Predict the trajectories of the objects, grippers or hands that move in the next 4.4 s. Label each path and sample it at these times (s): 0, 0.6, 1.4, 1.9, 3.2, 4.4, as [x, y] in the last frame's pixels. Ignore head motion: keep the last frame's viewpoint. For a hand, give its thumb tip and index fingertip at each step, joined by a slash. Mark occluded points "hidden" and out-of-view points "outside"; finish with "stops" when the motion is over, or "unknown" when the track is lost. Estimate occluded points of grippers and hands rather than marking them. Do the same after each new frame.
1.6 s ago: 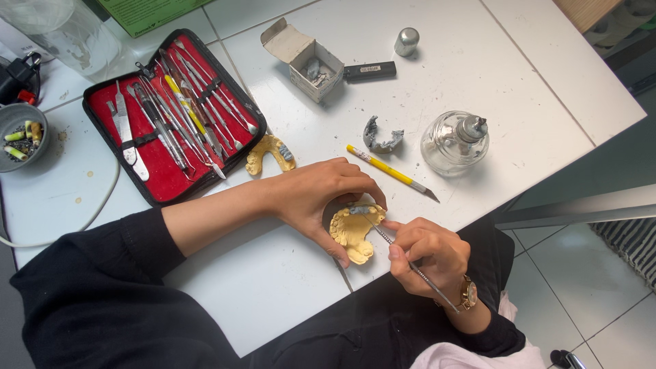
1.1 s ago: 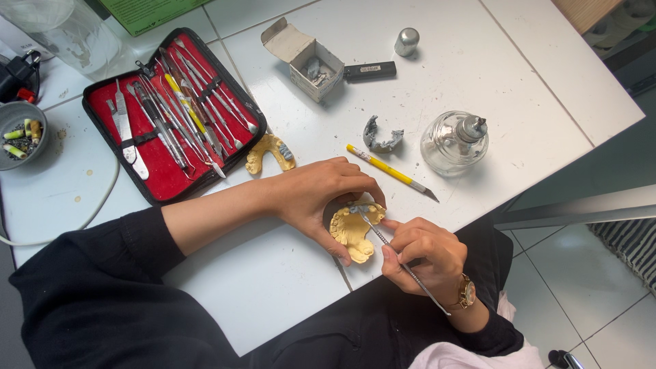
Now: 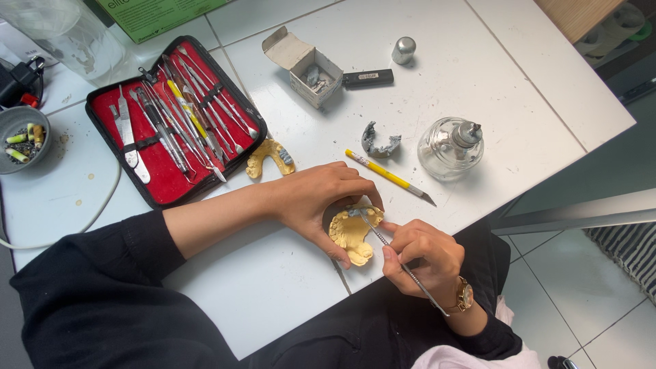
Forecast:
thin metal wax carver: [404, 264] [401, 268] [401, 268] [414, 265] [425, 254] [494, 185]
right hand: [384, 244]/[402, 255] [379, 249]/[401, 258] [381, 247]/[401, 259] [402, 243]/[420, 253] [412, 242]/[429, 249] [488, 165]/[504, 177]

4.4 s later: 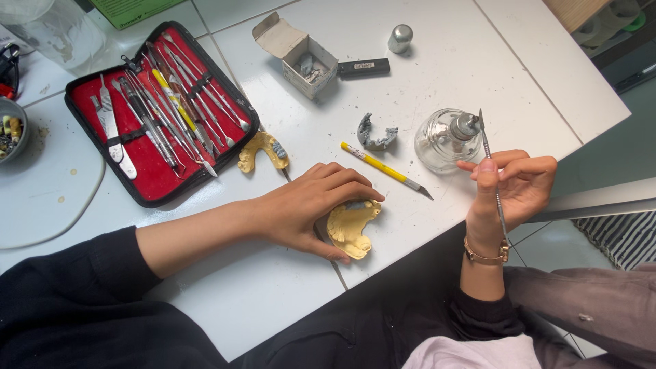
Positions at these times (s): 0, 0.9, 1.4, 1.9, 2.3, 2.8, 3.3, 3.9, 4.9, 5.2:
yellow upper-jaw dental cast with full palate: [351, 228] [352, 224] [353, 219] [353, 222] [359, 216] [353, 215] [354, 218] [359, 220] [355, 213] [357, 214]
thin metal wax carver: [494, 179] [399, 259] [402, 261] [402, 264] [406, 259] [400, 257] [401, 259] [443, 251] [404, 256] [453, 230]
left hand: [347, 264]/[378, 200] [347, 259]/[370, 193] [359, 254]/[366, 185] [360, 259]/[368, 184] [364, 258]/[373, 183] [358, 257]/[368, 183] [360, 260]/[369, 185] [362, 259]/[368, 186] [361, 254]/[374, 179] [362, 254]/[370, 181]
right hand: [489, 160]/[504, 172] [380, 240]/[400, 250] [385, 244]/[403, 245] [381, 247]/[401, 249] [383, 243]/[404, 244] [378, 242]/[400, 243] [378, 243]/[400, 244] [427, 235]/[447, 235] [382, 241]/[404, 240] [439, 219]/[460, 214]

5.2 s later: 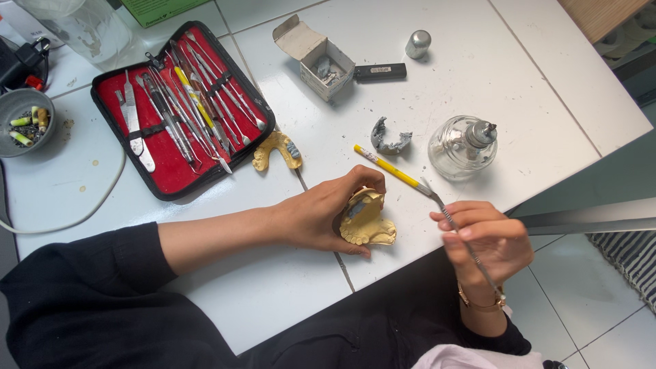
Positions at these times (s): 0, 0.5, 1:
thin metal wax carver: [463, 240] [436, 207] [400, 202]
right hand: [450, 228]/[471, 224] [440, 215]/[448, 205] [398, 219]/[403, 202]

